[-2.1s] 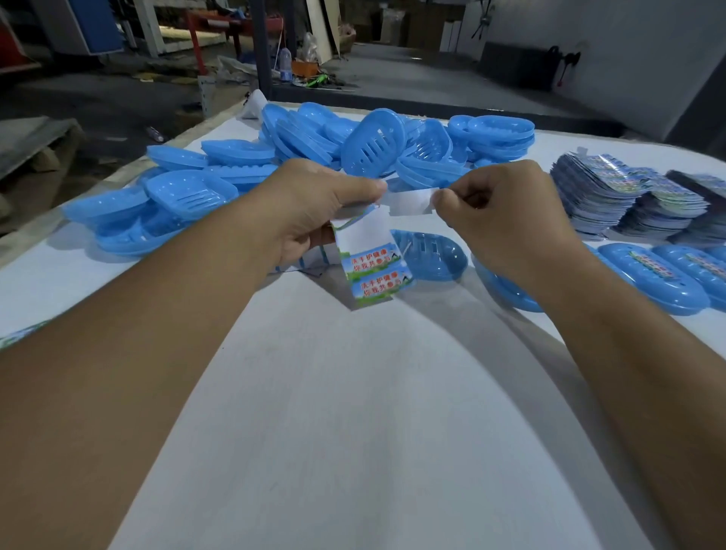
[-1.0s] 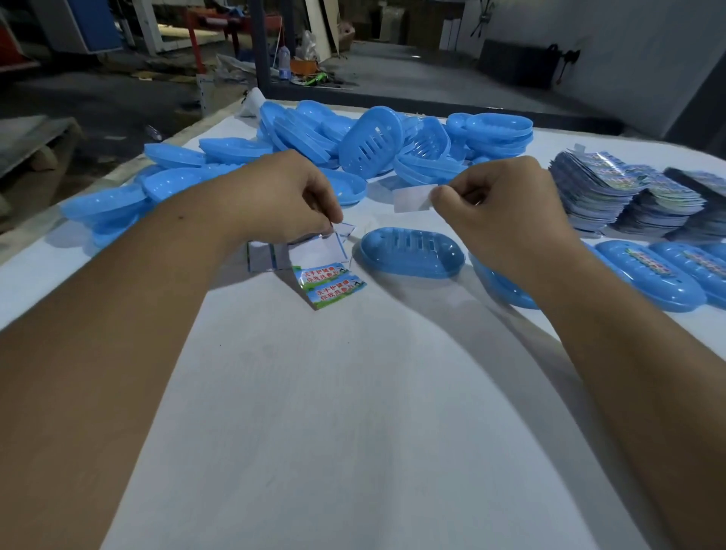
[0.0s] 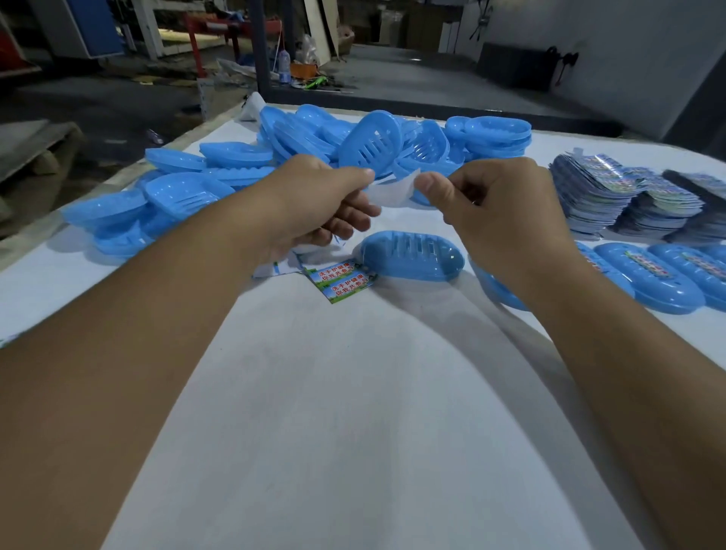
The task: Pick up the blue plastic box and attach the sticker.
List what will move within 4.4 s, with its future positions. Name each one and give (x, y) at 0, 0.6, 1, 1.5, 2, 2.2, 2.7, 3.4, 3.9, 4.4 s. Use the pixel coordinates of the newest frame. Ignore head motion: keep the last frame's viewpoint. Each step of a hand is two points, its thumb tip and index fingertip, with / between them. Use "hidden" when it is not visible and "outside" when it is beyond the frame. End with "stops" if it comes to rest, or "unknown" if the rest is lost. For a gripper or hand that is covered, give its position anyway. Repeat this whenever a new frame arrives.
small colorful sticker: (391, 191) (390, 208) (384, 220) (393, 223) (395, 222) (406, 208) (409, 217) (410, 238) (410, 241) hidden
left hand: (370, 179)/(375, 221) (395, 208)/(401, 232) (380, 214)/(357, 232) (383, 213)/(381, 223) (387, 202)/(382, 209) (387, 183)/(372, 202) (397, 208)/(379, 225) (400, 228)/(378, 246) (411, 235)/(385, 250) (411, 221)/(383, 219)
right hand: (421, 165)/(447, 211) (418, 162)/(453, 211) (406, 198)/(449, 213) (406, 223)/(412, 227) (418, 219)/(423, 231) (435, 204)/(446, 226) (416, 212)/(447, 238) (413, 233)/(451, 254) (411, 237)/(443, 256) (417, 227)/(448, 250)

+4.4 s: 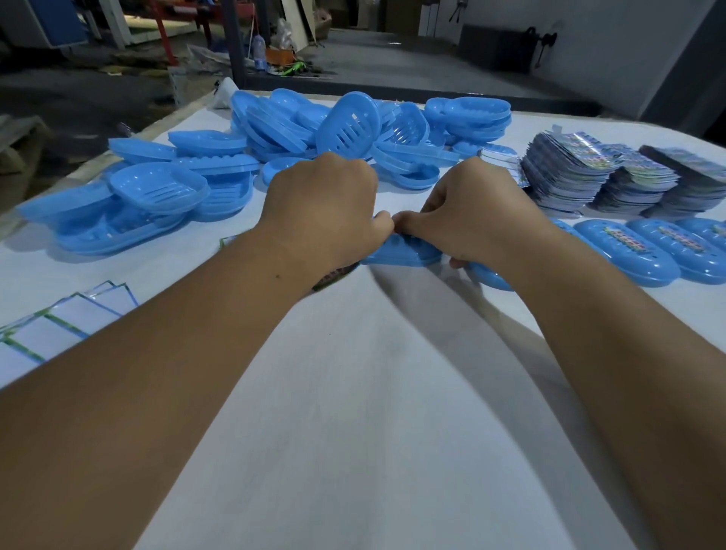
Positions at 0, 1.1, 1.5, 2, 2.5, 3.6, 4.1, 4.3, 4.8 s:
blue plastic soap box: (399, 247) (481, 259) (479, 253) stops
blue plastic soap box: (416, 154) (416, 154) (416, 154) (409, 157) (400, 216) (390, 237) stops
sticker sheet with colorful labels: (334, 278) (334, 278) (334, 278) (334, 278) (334, 278) (318, 269) (313, 256) (328, 237) (364, 183)
empty sticker backing sheet: (254, 256) (254, 256) (254, 256) (254, 256) (254, 256) (254, 256) (245, 251) (257, 231) (274, 253)
left hand: (390, 204)/(362, 204) (361, 185)/(340, 201) (360, 192)/(339, 209) (363, 192)/(343, 206) (388, 251)/(401, 156) (343, 257)/(328, 211) (309, 232)/(323, 192) (320, 211)/(336, 169) (311, 240)/(323, 195)
right hand: (397, 210)/(430, 232) (418, 240)/(421, 205) (442, 192)/(447, 152) (444, 174)/(440, 154) (417, 184)/(391, 186) (402, 253)/(418, 234) (380, 222)/(392, 186) (353, 218)/(362, 176) (377, 206)/(382, 180)

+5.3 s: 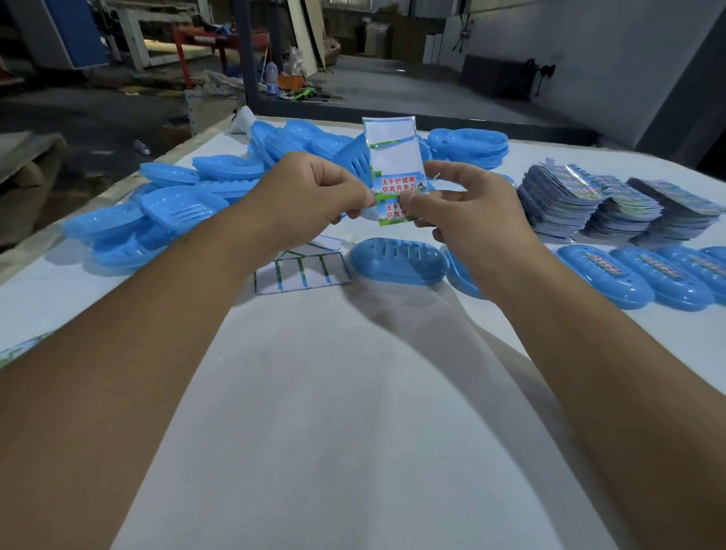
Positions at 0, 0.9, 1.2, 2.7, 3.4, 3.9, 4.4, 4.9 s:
sticker sheet with colorful labels: (396, 170) (394, 191) (397, 190) (297, 274) stops
small colorful sticker: (400, 184) (392, 204) (394, 203) (414, 206) (394, 214) (393, 214) (386, 216) (397, 221)
left hand: (368, 194)/(369, 210) (387, 203)/(387, 212) (378, 206)/(377, 216) (285, 235)/(258, 239) (395, 205)/(380, 222) (398, 211)/(392, 225) (382, 207)/(370, 227) (379, 217)/(366, 237)
right hand: (402, 190)/(421, 166) (394, 198)/(397, 224) (410, 199)/(411, 226) (436, 196)/(443, 223) (411, 207)/(417, 226) (402, 207)/(409, 227) (396, 205)/(389, 222) (425, 214)/(440, 236)

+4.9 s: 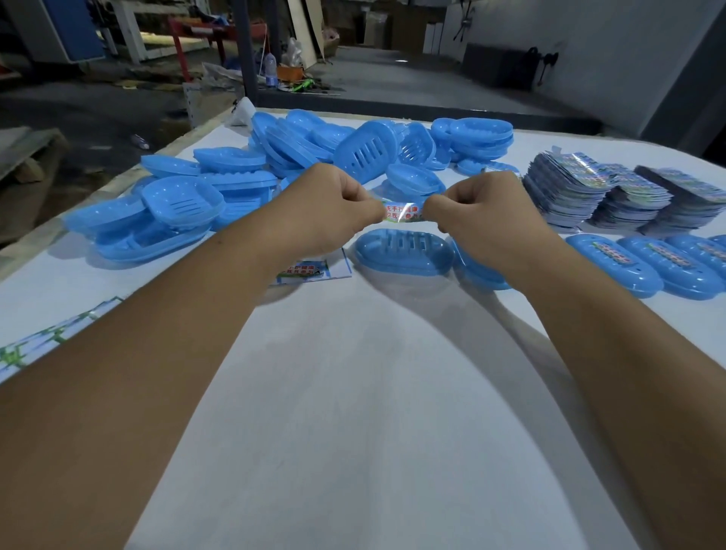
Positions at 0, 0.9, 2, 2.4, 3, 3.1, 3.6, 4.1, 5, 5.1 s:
blue plastic soap box: (404, 252) (407, 256) (410, 258) (403, 252) (417, 264) (424, 265) hidden hidden hidden hidden
blue plastic soap box: (344, 190) (344, 190) (344, 190) (344, 190) (344, 190) (344, 190) (344, 190) (344, 190) (322, 191) (324, 191)
small colorful sticker: (403, 211) (408, 239) (406, 240) (406, 240) hidden hidden hidden hidden hidden hidden
left hand: (384, 207)/(371, 227) (410, 233)/(380, 252) (402, 218)/(365, 214) (372, 186)/(335, 215) (364, 196)/(330, 223) (364, 197)/(330, 224) (363, 199)/(334, 225) (345, 195)/(316, 220) (314, 196)/(319, 197) (308, 195)/(320, 194)
right hand: (431, 204)/(446, 226) (410, 230)/(446, 236) (409, 228)/(444, 245) (432, 200)/(447, 215) (377, 248)/(396, 215) (387, 246)/(400, 211) (447, 247)/(408, 213) (427, 233)/(397, 214) (400, 212)/(397, 223) (400, 210)/(396, 221)

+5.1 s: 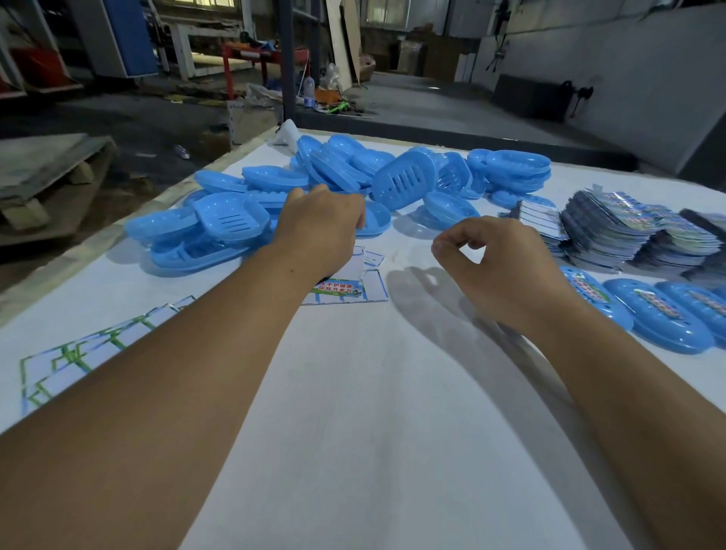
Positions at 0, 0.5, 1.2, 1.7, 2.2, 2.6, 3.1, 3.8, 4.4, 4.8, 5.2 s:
blue plastic soap box: (365, 217) (424, 225) (438, 274) (425, 281) stops
sticker sheet with colorful labels: (340, 278) (340, 278) (340, 278) (340, 278) (338, 280) (339, 278) (342, 269) (417, 216) (455, 193) (445, 205) (442, 205)
small colorful sticker: (338, 288) (338, 288) (338, 288) (338, 288) (334, 287) (335, 286) (335, 293) (425, 253) (454, 227) (446, 239) (444, 242)
left hand: (348, 218)/(359, 218) (399, 180)/(422, 183) (434, 294)/(444, 243) (365, 217)/(367, 219) (372, 284)/(353, 244) (375, 285)/(356, 238) (367, 274)/(361, 233) (407, 192)/(398, 163) (422, 225)/(412, 199) (432, 235)/(415, 208) (430, 241)/(414, 219)
right hand: (440, 240)/(435, 251) (422, 270)/(434, 189) (427, 296)/(437, 249) (433, 260)/(445, 232) (436, 245)/(444, 232) (436, 240)/(444, 232) (465, 199)/(467, 238) (428, 246)/(435, 221) (457, 223)/(470, 202) (444, 236)/(465, 235) (432, 235)/(438, 250)

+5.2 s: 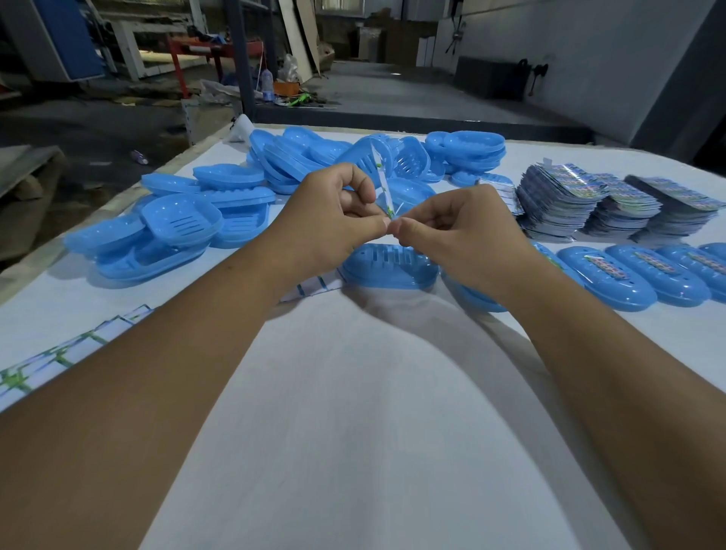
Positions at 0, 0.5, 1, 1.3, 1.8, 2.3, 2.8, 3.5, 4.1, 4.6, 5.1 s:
blue plastic soap box: (389, 266) (389, 266) (389, 266) (389, 266) (389, 266) (389, 266) (389, 266) (390, 271) (397, 273) (384, 266) (401, 279)
sticker sheet with colorful labels: (383, 187) (392, 189) (353, 212) (317, 239) hidden hidden hidden hidden hidden hidden hidden
small colorful sticker: (391, 225) (398, 227) (427, 224) (415, 222) (400, 224) (399, 218) (402, 219) (390, 253) (392, 252) (393, 252) hidden
left hand: (386, 226)/(367, 205) (378, 227)/(365, 209) (322, 220)/(327, 207) (285, 229)/(278, 217) (393, 212)/(384, 226) (400, 208)/(399, 225) (392, 207)/(386, 219) (395, 245)/(370, 257) (385, 235)/(364, 240) (368, 209)/(338, 230) (364, 210)/(339, 234)
right hand: (386, 220)/(395, 234) (407, 221)/(407, 239) (444, 211)/(438, 227) (438, 212)/(436, 231) (420, 215)/(423, 238) (398, 217)/(403, 233) (413, 208)/(420, 231) (390, 245)/(412, 263) (394, 243)/(421, 254) (368, 252)/(377, 230) (359, 264)/(377, 241)

